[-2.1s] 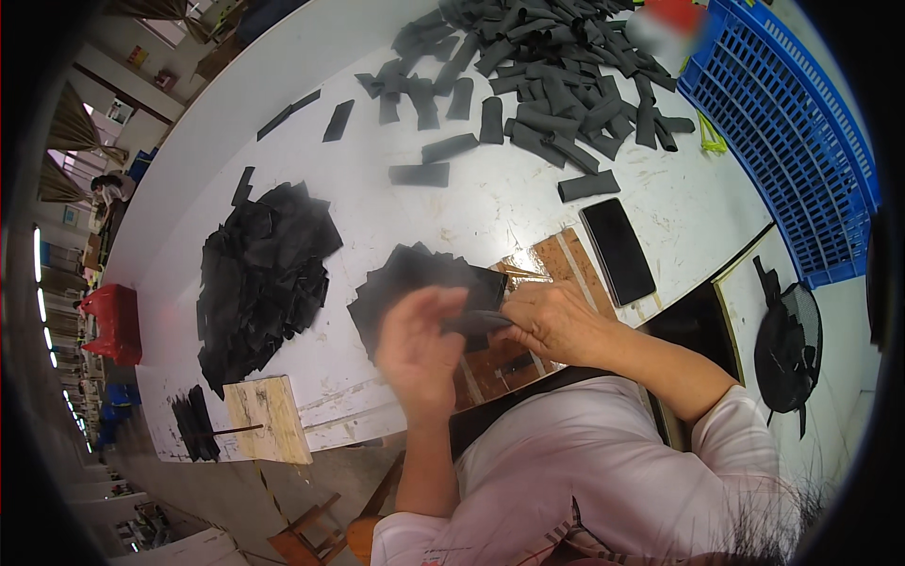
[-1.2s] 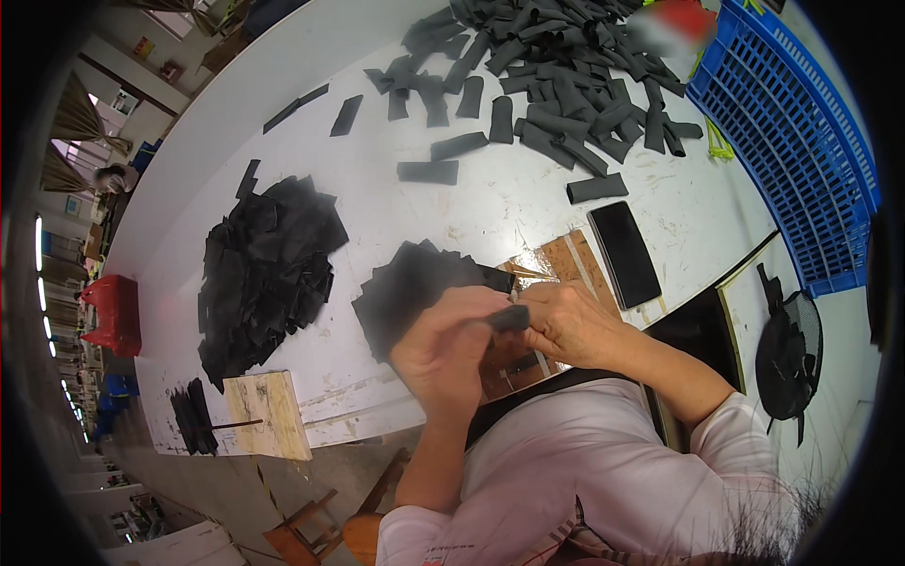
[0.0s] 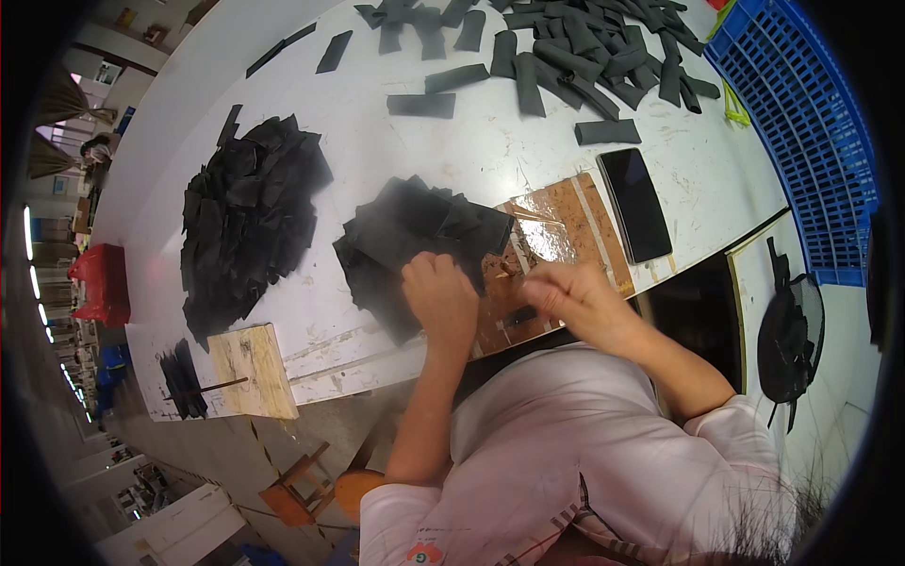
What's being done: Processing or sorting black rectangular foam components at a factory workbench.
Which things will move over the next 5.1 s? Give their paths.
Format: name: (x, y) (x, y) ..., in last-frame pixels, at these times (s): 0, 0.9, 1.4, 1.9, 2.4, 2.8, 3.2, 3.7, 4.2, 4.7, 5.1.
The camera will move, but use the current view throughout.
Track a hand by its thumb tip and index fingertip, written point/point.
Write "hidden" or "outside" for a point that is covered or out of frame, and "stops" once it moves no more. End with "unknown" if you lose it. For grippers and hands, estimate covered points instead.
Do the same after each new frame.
black foam sleeve: (403, 241) (412, 258) (436, 274) (440, 284) (428, 326) (422, 312) (434, 329) (461, 331) (464, 338) (510, 342) (480, 291)
left hand: (455, 271)/(446, 263) (398, 259)/(389, 263) (391, 316)/(395, 293) (414, 314)/(414, 300) (409, 323)/(402, 313) (413, 317)/(407, 310) (419, 337)/(411, 307) (442, 349)/(424, 320) (448, 334)/(438, 314) (476, 335)/(463, 316) (430, 265)/(453, 234)
right hand: (527, 286)/(527, 299) (461, 296)/(465, 315) (436, 260)/(422, 254) (434, 273)/(429, 278) (432, 328)/(437, 315) (436, 326)/(443, 318) (443, 327)/(441, 326) (453, 313)/(457, 325) (468, 327)/(474, 321) (509, 323)/(521, 319) (496, 236)/(516, 263)

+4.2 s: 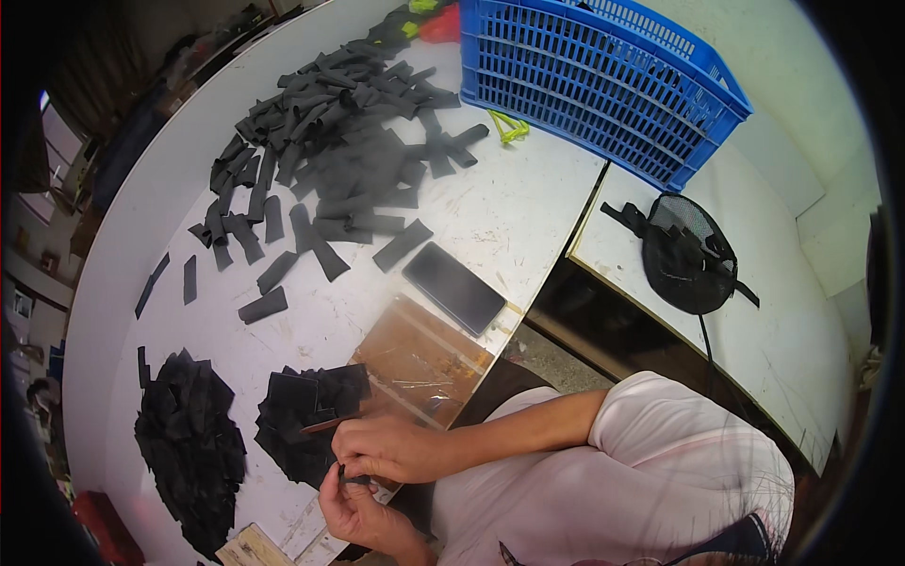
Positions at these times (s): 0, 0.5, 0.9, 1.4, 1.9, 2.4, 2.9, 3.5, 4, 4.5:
black foam sleeve: (353, 478) (371, 468) (313, 451) (332, 410) (360, 403) (351, 409) (356, 417) (339, 423) (359, 405) (337, 427)
left hand: (352, 479)/(338, 469) (351, 474)/(337, 466) (279, 450)/(280, 427) (314, 412)/(308, 389) (335, 415)/(327, 393) (328, 417)/(320, 397) (339, 424)/(317, 406) (325, 431)/(317, 412) (352, 414)/(338, 401) (293, 448)/(297, 434)
right hand: (351, 470)/(356, 463) (361, 458)/(374, 450) (300, 417)/(328, 424) (323, 398)/(352, 409) (342, 391)/(365, 403) (338, 391)/(361, 401) (353, 404)/(369, 406) (372, 418)/(378, 400) (381, 404)/(385, 398) (368, 425)/(382, 408)

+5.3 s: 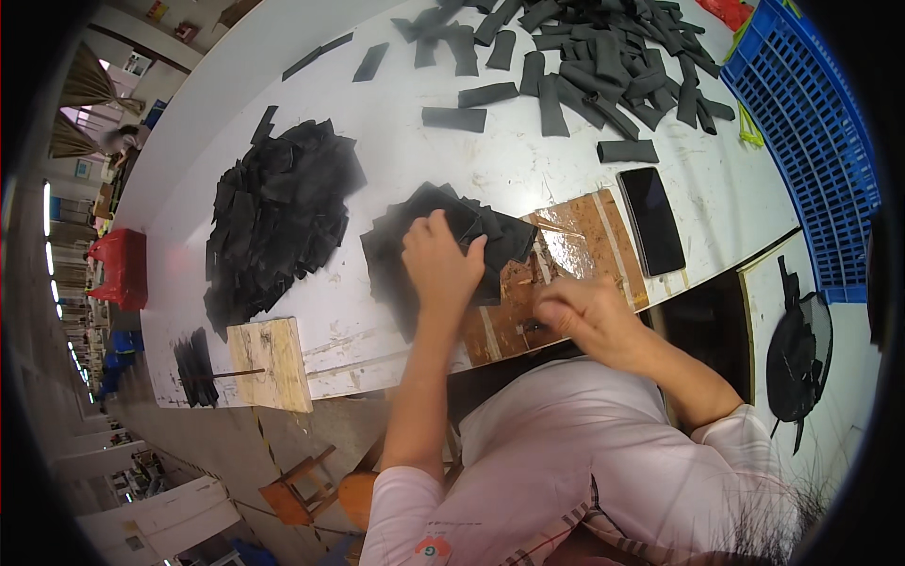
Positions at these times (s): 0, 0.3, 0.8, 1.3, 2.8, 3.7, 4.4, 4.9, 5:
black foam sleeve: (455, 224) (449, 239) (459, 292) (461, 310) (480, 367) (512, 263) (525, 267) (525, 269) (537, 261)
left hand: (469, 236)/(437, 216) (438, 241)/(438, 234) (430, 338)/(416, 314) (448, 330)/(442, 320) (478, 382)/(473, 320) (491, 266)/(508, 237) (523, 273)/(522, 242) (542, 269)/(541, 259) (546, 267)/(546, 258)
right hand: (545, 305)/(547, 307) (519, 328)/(527, 336) (472, 276)/(457, 280) (472, 304)/(486, 308) (482, 335)/(479, 346) (533, 228)/(543, 257) (532, 258)/(537, 256) (544, 284)/(548, 276) (544, 280)/(546, 275)

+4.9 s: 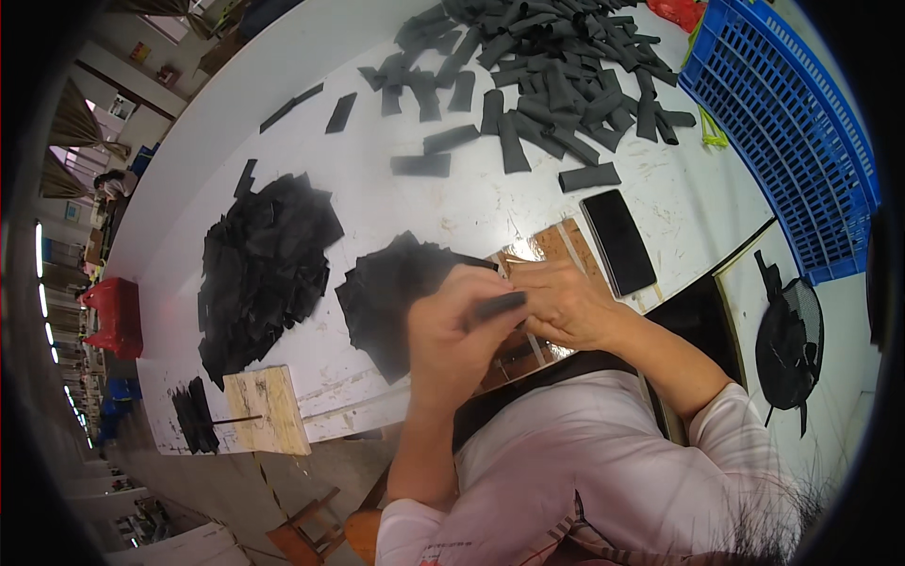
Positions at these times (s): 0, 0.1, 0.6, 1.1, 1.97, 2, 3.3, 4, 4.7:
black foam sleeve: (498, 304) (509, 295) (471, 312) (457, 297) (510, 131) stops
black foam sleeve: hidden hidden hidden hidden (456, 341) (456, 341) (442, 352) (460, 347) (483, 397)
left hand: (506, 306)/(504, 296) (510, 303)/(510, 295) (421, 322)/(431, 304) (440, 298)/(438, 287) (437, 376)/(433, 359) (429, 379)/(414, 358) (437, 373)/(432, 368) (446, 370)/(431, 350) (485, 402)/(465, 347)
right hand: (513, 318)/(516, 311) (513, 314)/(515, 309) (494, 322)/(519, 315) (484, 298)/(515, 307) (454, 317)/(441, 315) (453, 318)/(440, 313) (467, 378)/(478, 355) (460, 364)/(457, 366) (490, 365)/(487, 376)

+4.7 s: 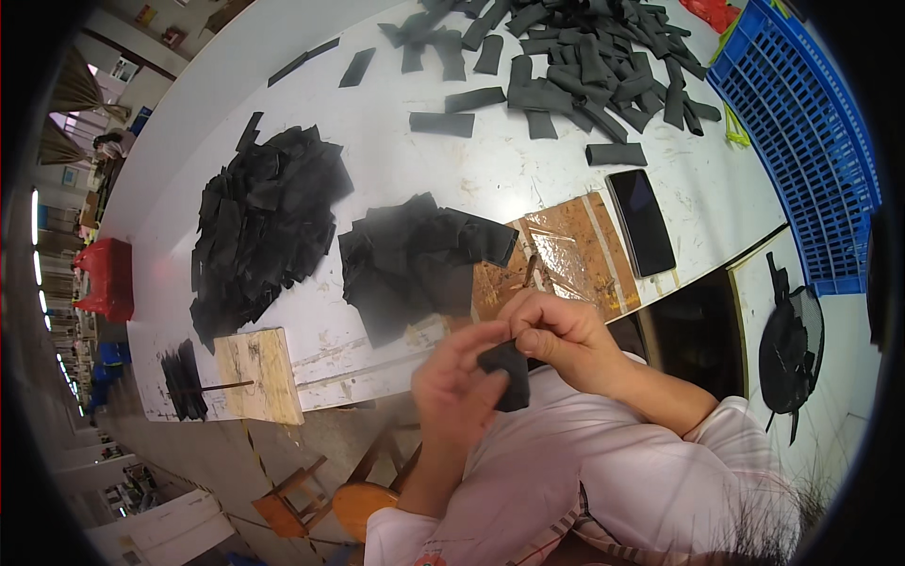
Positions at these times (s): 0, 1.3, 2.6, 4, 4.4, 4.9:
black foam sleeve: (506, 374) (498, 287) (512, 281) (550, 138) stops
black foam sleeve: hidden hidden hidden (469, 289) (493, 335) (520, 366)
left hand: (507, 379)/(488, 318) (494, 285)/(494, 272) (512, 284)/(505, 258) (471, 328)/(479, 319) (446, 359)/(442, 345) (477, 358)/(481, 345)
right hand: (518, 339)/(514, 350) (531, 283)/(539, 260) (539, 279)/(542, 278) (506, 333)/(513, 326) (505, 335)/(509, 330) (532, 355)/(530, 350)

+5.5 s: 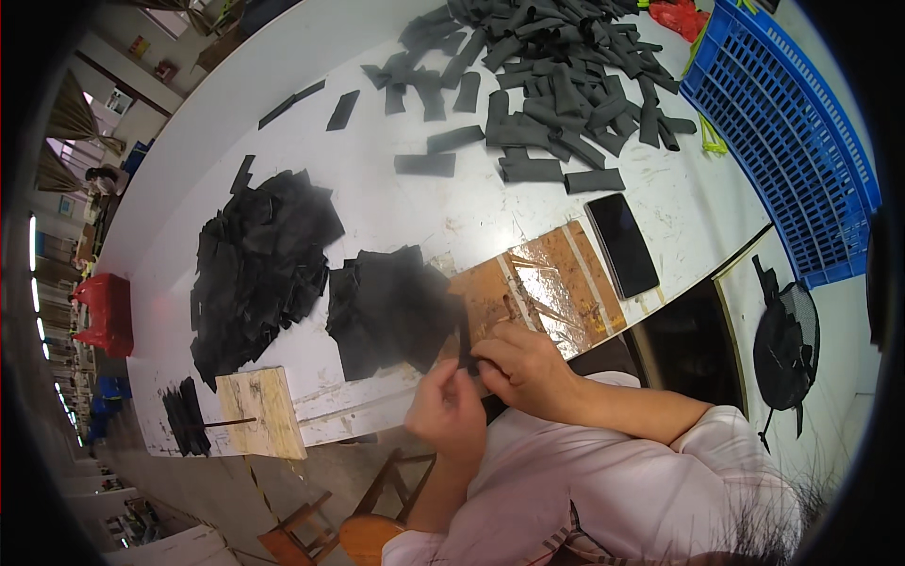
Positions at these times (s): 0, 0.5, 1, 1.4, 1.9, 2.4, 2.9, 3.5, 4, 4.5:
black foam sleeve: (464, 340) (482, 333) (511, 368) (494, 335) (468, 282) (459, 302) (507, 301) (493, 298) (516, 292) (508, 304)
left hand: (458, 366)/(452, 361) (456, 371)/(451, 355) (499, 370)/(492, 350) (466, 314)/(460, 291) (445, 277)/(450, 248) (439, 297)/(451, 265) (493, 309)/(486, 285) (509, 304)/(505, 283) (526, 299)/(522, 286) (510, 308)/(502, 286)
right hand: (486, 367)/(483, 358) (482, 366)/(477, 372) (518, 352)/(515, 352) (505, 285)/(519, 297) (485, 261)/(504, 287) (481, 280)/(501, 300) (510, 284)/(517, 276) (520, 308)/(524, 295) stops

